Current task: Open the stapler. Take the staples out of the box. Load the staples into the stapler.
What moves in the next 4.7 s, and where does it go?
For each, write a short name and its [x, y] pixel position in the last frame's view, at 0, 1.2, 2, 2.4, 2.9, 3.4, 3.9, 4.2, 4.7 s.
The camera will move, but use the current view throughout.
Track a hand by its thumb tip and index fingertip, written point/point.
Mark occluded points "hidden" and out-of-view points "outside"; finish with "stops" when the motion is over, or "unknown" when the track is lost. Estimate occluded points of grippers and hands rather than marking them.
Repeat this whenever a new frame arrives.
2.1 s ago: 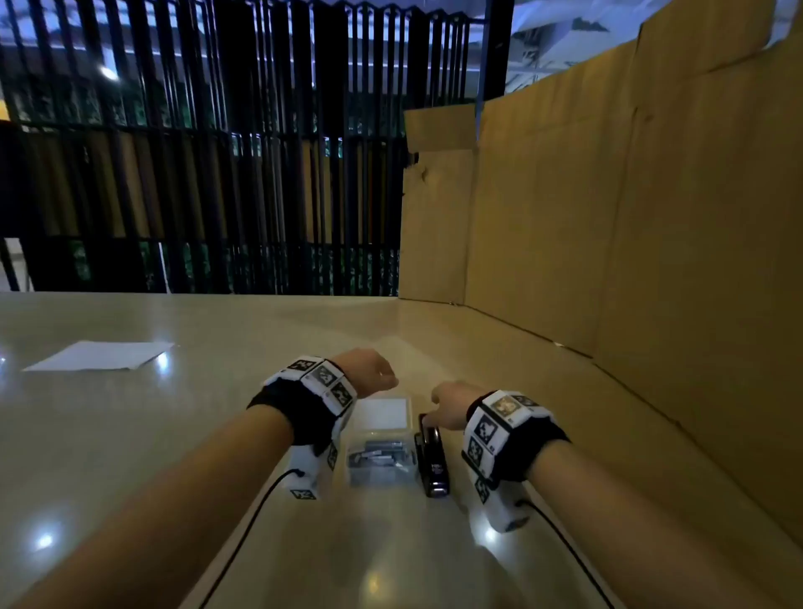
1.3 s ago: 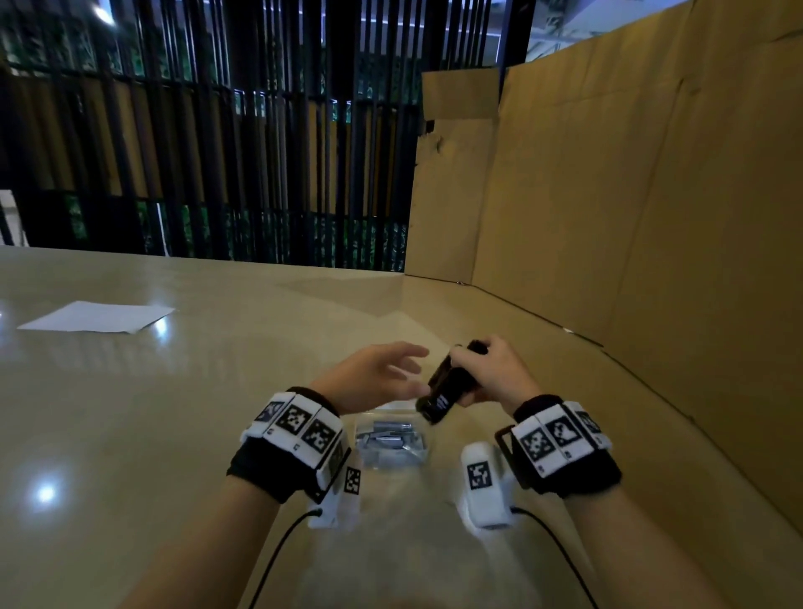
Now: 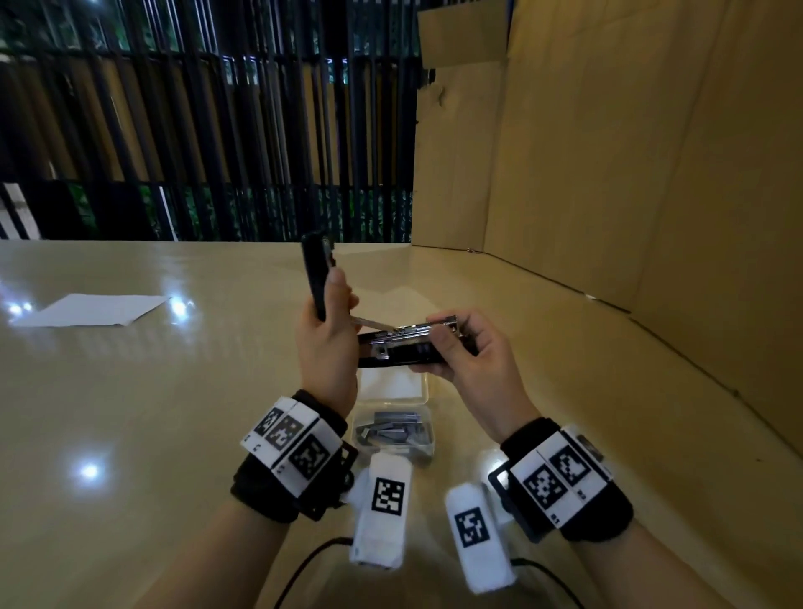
black stapler: [383, 342] [333, 320] [296, 293] [287, 291] [311, 302] [330, 314] [334, 316] [337, 316] [337, 307]
silver strip of staples: hidden hidden hidden [399, 382] [446, 358] [450, 357] [446, 347] [440, 331] [407, 335]
left hand: [330, 268]/[354, 291] [323, 293]/[341, 310] [293, 263]/[309, 278] [284, 260]/[300, 275] [309, 271]/[326, 287] [334, 285]/[348, 300] [334, 284]/[351, 301] [336, 285]/[352, 302] [337, 277]/[356, 292]
right hand: [430, 330]/[428, 326] [419, 363]/[421, 339] [398, 404]/[396, 397] [401, 381]/[400, 389] [450, 370]/[443, 353] [441, 347]/[431, 346] [447, 343]/[425, 333] [439, 334]/[420, 327] [404, 334]/[394, 311]

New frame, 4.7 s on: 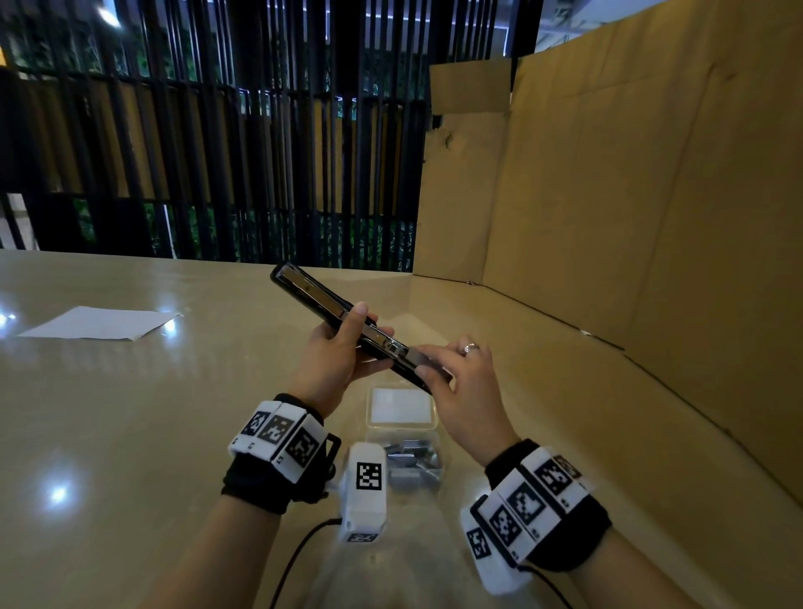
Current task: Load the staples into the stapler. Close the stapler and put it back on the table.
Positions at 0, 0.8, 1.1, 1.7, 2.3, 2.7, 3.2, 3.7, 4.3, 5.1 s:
black stapler: [361, 331] [360, 325] [363, 322] [359, 321] [353, 319] [373, 333] [386, 349] [431, 357] [444, 365] [472, 366]
left hand: [362, 303]/[378, 318] [362, 294]/[376, 311] [368, 290]/[379, 307] [366, 289]/[379, 304] [351, 287]/[369, 304] [366, 299]/[383, 317] [377, 312]/[389, 326] [413, 354]/[415, 332] [419, 369]/[427, 343] [466, 400]/[468, 361]
right hand: [422, 359]/[412, 337] [420, 358]/[416, 339] [415, 360]/[409, 345] [415, 363]/[411, 343] [443, 357]/[434, 350] [428, 377]/[428, 351] [430, 373]/[426, 357] [444, 363]/[442, 351] [484, 337]/[456, 348] [468, 339]/[456, 351]

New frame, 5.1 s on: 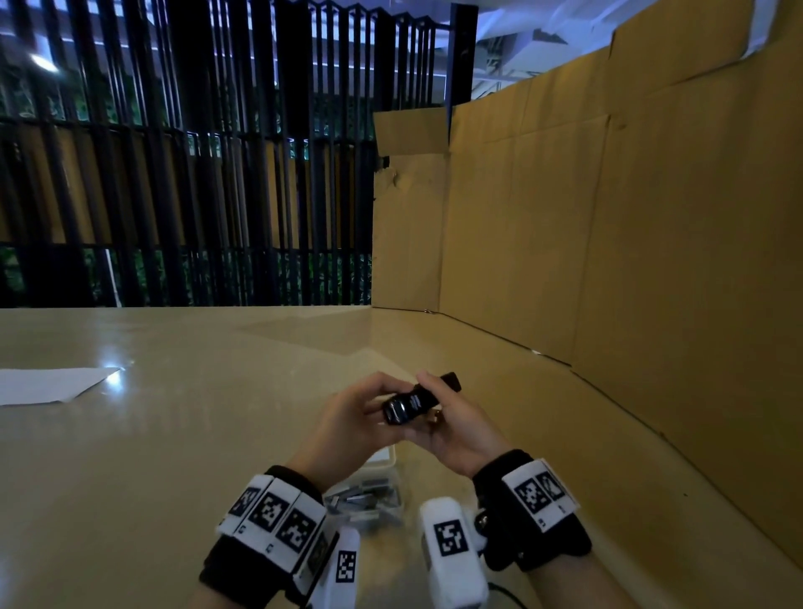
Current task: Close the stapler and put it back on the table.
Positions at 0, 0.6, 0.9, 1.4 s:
black stapler: [420, 399] [443, 478] [435, 487] [430, 493]
left hand: [416, 434]/[414, 396] [406, 425]/[413, 426] [402, 420]/[409, 419] [398, 419]/[405, 418]
right hand: [415, 373]/[405, 385] [417, 469]/[428, 468] [413, 478]/[425, 475] [404, 475]/[422, 475]

